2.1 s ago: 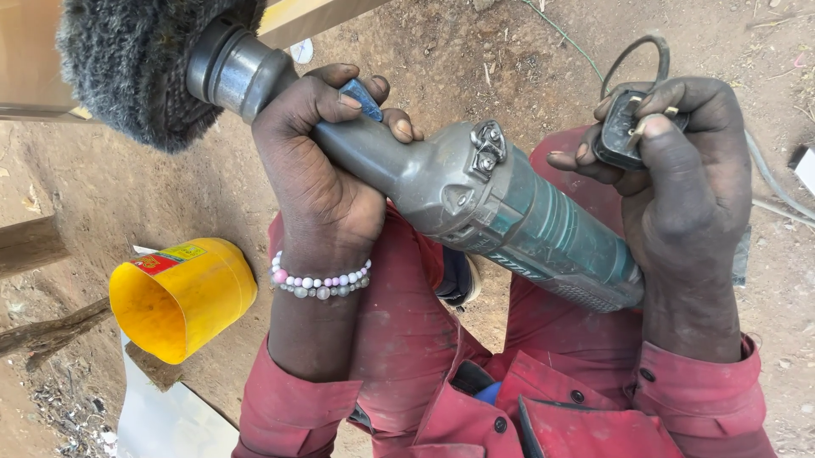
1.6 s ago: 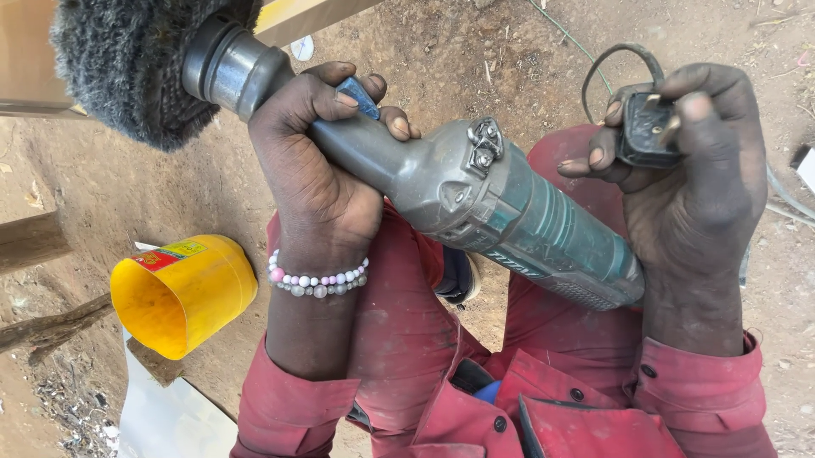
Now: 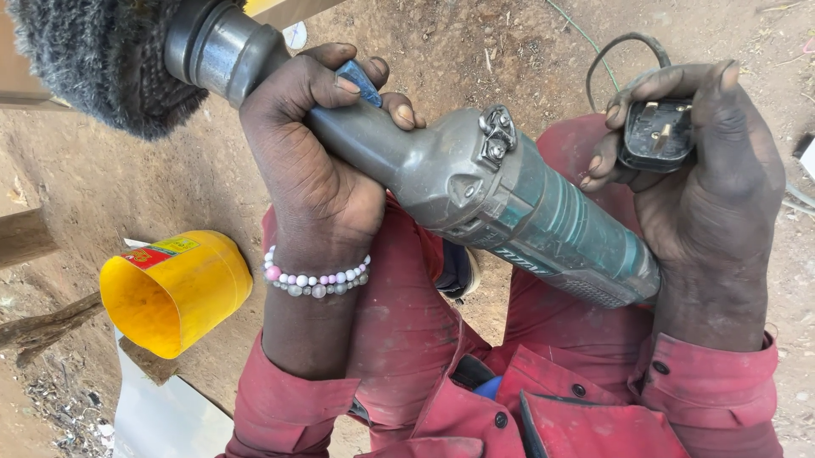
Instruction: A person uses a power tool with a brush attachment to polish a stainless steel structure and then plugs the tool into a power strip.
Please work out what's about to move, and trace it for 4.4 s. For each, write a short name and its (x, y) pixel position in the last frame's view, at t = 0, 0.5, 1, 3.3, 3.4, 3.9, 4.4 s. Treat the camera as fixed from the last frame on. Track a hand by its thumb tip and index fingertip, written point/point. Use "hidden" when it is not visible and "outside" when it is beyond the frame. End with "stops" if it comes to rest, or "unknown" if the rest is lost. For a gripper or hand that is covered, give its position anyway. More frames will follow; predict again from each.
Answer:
teal polisher with buffing wheel: (433, 172) (433, 171) (434, 170) (439, 192) (436, 188) (432, 190) (439, 192)
blue polishing compound block: (359, 84) (358, 85) (357, 86) (356, 103) (355, 100) (351, 104) (352, 108)
black three-pin polisher plug: (657, 134) (694, 116) (661, 132) hidden (748, 167) (669, 156) (661, 153)
left hand: (349, 96)/(346, 64) (346, 100)/(344, 65) (347, 100)/(339, 71) (336, 115)/(337, 89) (338, 113)/(337, 86) (333, 117)/(332, 91) (339, 123)/(336, 91)
right hand: (716, 77)/(645, 97) (716, 102)/(696, 87) (638, 129)/(646, 113) outside (698, 162)/(751, 125) (643, 167)/(666, 142) (644, 164)/(661, 139)

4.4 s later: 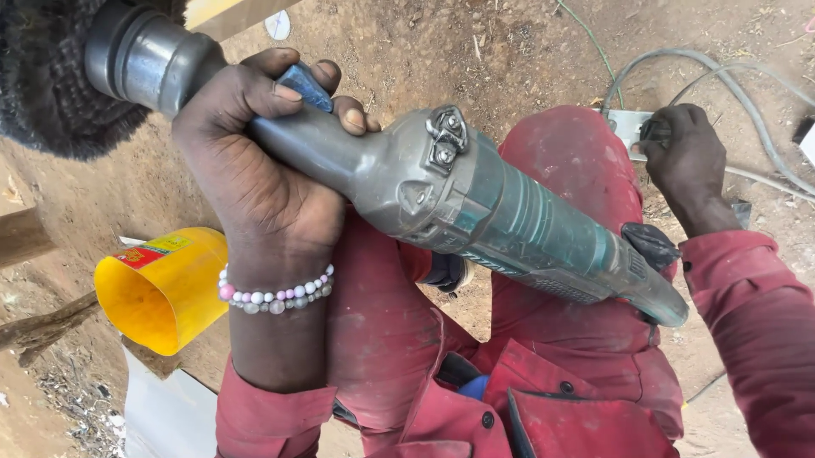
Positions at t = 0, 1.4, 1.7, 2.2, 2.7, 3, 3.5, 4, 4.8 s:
teal polisher with buffing wheel: (407, 178) (407, 185) (408, 179) (411, 183) (409, 183) (408, 190) (387, 194) (396, 190) (388, 190)
blue polishing compound block: (306, 88) (306, 98) (308, 90) (310, 95) (308, 96) (302, 88) (262, 79) (277, 72) (283, 74)
left hand: (290, 104)/(288, 69) (297, 112)/(291, 82) (297, 103)/(288, 72) (299, 112)/(294, 82) (297, 111)/(290, 81) (282, 99)/(284, 74) (228, 103)/(240, 63) (248, 92)/(262, 57) (251, 99)/(265, 57)
right hand: (640, 144)/(657, 116) (644, 143)/(651, 134) (648, 138)/(651, 126) (661, 134)/(666, 130) (663, 122)/(666, 129) (708, 113)/(706, 126) (585, 342)/(585, 306) (577, 338)/(574, 309) (584, 342)/(573, 302)

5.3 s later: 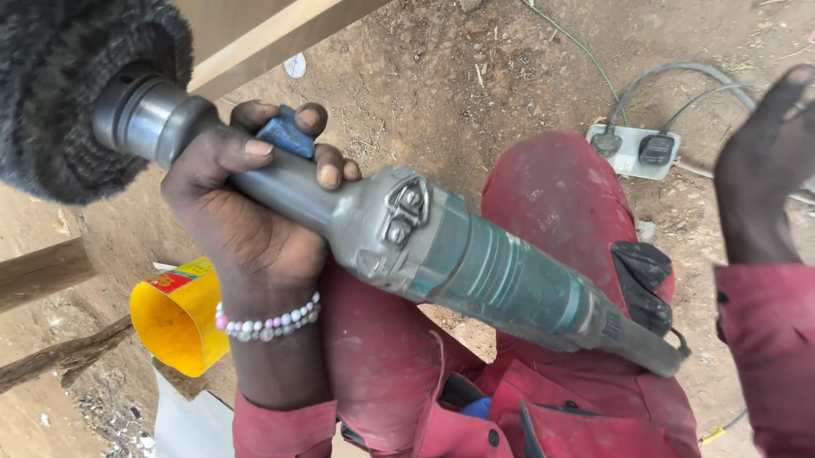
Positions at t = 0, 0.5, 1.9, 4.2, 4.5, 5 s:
teal polisher with buffing wheel: (379, 232) (373, 243) (377, 252) (350, 255) (369, 257) (371, 255)
blue polishing compound block: (287, 134) (280, 153) (241, 161) (253, 171) (249, 150) (247, 155)
left hand: (256, 156)/(266, 127) (256, 181)/(263, 151) (215, 188)/(227, 155) (224, 199)/(233, 164) (213, 184)/(227, 142) (218, 189)/(229, 147)

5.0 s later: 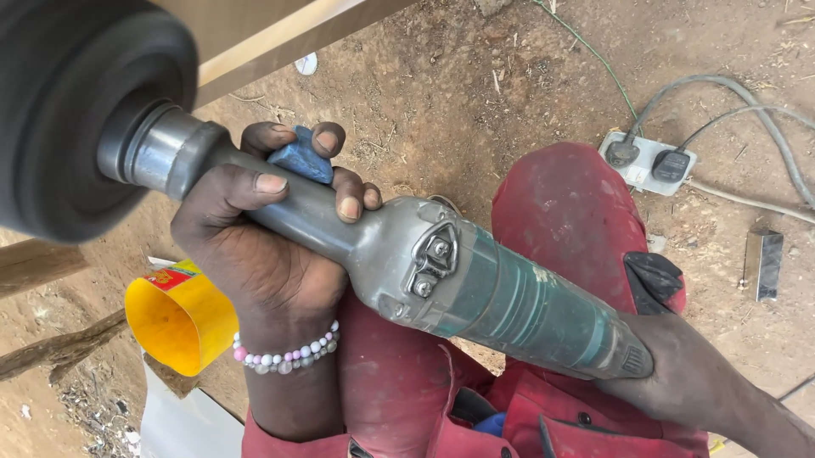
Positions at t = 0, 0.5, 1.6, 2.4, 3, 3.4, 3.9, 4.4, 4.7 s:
teal polisher with buffing wheel: (405, 261) (420, 252) (409, 258) (430, 257) (433, 253) stops
blue polishing compound block: (302, 156) (313, 151) (318, 152) (332, 149) (337, 143) (339, 159) stops
left hand: (271, 191)/(283, 147) (288, 181)/(300, 143) (286, 185)/(300, 141) (300, 179)/(315, 134) (305, 180)/(320, 137) (314, 187)/(327, 149) (313, 188)/(326, 145) (310, 191)/(321, 148) (303, 192)/(319, 145)
right hand: (589, 376)/(599, 361) (601, 375)/(611, 363) (586, 400)/(586, 362) (723, 196)/(752, 169) (706, 99)/(742, 84) (711, 125)/(738, 115) (664, 161)/(702, 164) (659, 166)/(692, 173) (662, 168)/(695, 172)

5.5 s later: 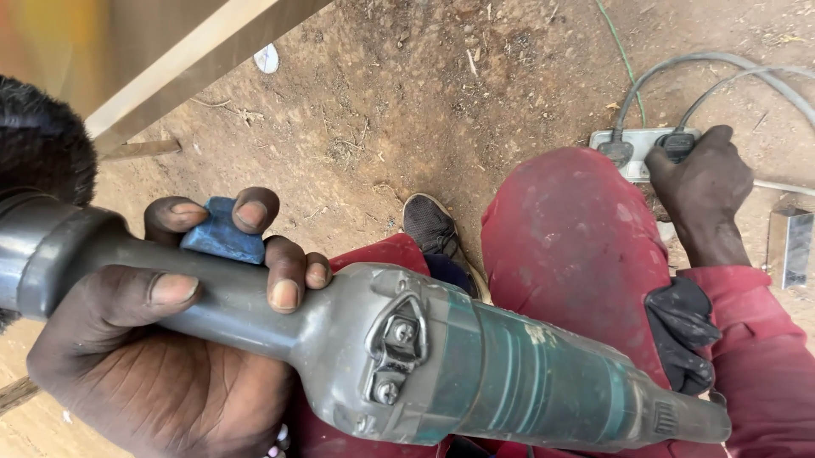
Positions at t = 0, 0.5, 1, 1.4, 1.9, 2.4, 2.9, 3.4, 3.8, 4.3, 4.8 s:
teal polisher with buffing wheel: (367, 350) (364, 345) (351, 333) (354, 340) (367, 351) (370, 352) (368, 350) (366, 353) (365, 349) (360, 346) (357, 354)
blue polishing compound block: (222, 233) (219, 228) (207, 217) (206, 224) (223, 235) (224, 241) (220, 240) (221, 240) (219, 235) (214, 239) (220, 247)
black three-pin polisher plug: (678, 145) (682, 146) (685, 142) (686, 137) (717, 141) (720, 146) (720, 146) (720, 146) (720, 146) (710, 146) (708, 156)
dark grey plug with thick cable: (615, 151) (615, 151) (615, 151) (615, 151) (615, 151) (615, 151) (619, 149) (619, 149) (615, 153) (586, 83) (586, 83)
left hand: (165, 296)/(190, 229) (164, 290)/(182, 224) (150, 277)/(169, 222) (149, 284)/(172, 226) (163, 301)/(188, 236) (170, 301)/(186, 239) (167, 300)/(183, 238) (166, 304)/(182, 242) (156, 299)/(178, 235) (159, 303)/(176, 243) (164, 307)/(177, 251)
right hand: (659, 149)/(707, 149) (665, 147)/(704, 155) (667, 146)/(706, 150) (669, 141)/(709, 143) (710, 141)/(733, 143) unknown

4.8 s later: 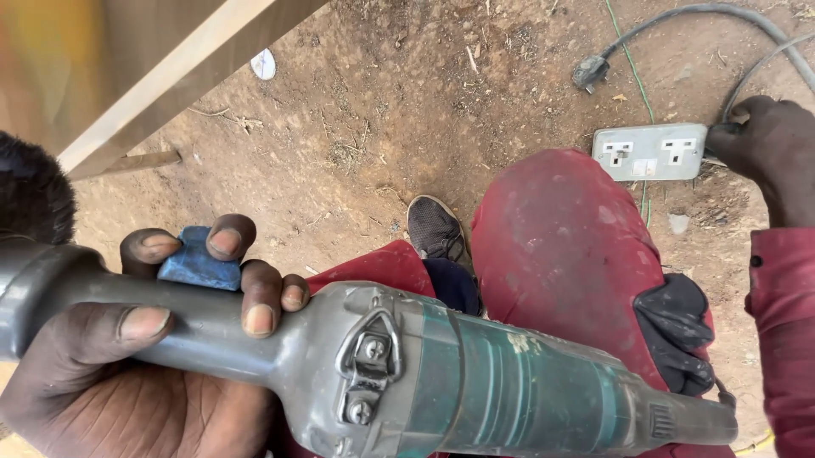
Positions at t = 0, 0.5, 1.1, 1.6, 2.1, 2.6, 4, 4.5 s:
teal polisher with buffing wheel: (344, 366) (335, 368) (340, 361) (319, 349) (310, 332) (332, 298) (320, 368) (298, 388)
blue polishing compound block: (199, 263) (185, 268) (181, 256) (170, 258) (132, 248) (97, 263) (153, 254) (103, 273)
black three-pin polisher plug: (722, 139) (659, 166) (642, 155) (615, 141) (613, 147) stops
left hand: (142, 328)/(156, 270) (130, 336)/(145, 274) (122, 330)/(142, 264) (116, 320)/(134, 259) (74, 307)/(90, 251) (41, 327)/(47, 265) (86, 323)/(112, 261) (44, 335)/(52, 265)
right hand: (711, 129)/(738, 113) (671, 163)/(676, 148) (624, 173)/(651, 140) (616, 151)/(635, 128) (636, 150)/(658, 135) (637, 376)/(609, 296) (620, 70)/(664, 25) (696, 252)/(664, 247)

